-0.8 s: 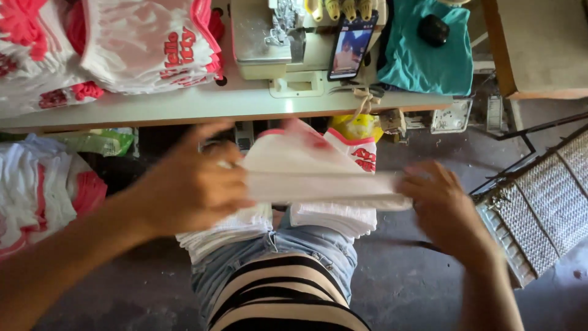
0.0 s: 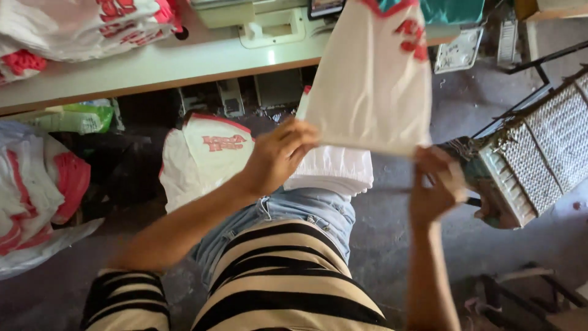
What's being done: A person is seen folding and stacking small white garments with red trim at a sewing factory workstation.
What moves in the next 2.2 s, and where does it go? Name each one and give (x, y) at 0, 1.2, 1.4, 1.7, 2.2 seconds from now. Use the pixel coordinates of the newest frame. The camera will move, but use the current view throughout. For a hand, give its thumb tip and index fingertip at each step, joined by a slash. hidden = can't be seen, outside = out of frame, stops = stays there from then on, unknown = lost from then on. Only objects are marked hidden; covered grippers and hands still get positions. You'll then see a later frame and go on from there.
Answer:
white shorts with red trim and bold red print: (372, 81) (326, 135) stops
inside-out white shorts with red trim and faint print: (208, 158) (193, 160) stops
left hand: (318, 145)/(318, 142) (215, 203)/(209, 191) (202, 202)/(195, 194) (197, 194)/(195, 193) (197, 193)/(195, 189)
right hand: (423, 156)/(419, 154) (223, 199)/(216, 187) (225, 202)/(221, 191) (205, 195)/(206, 185) (209, 188)/(209, 183)

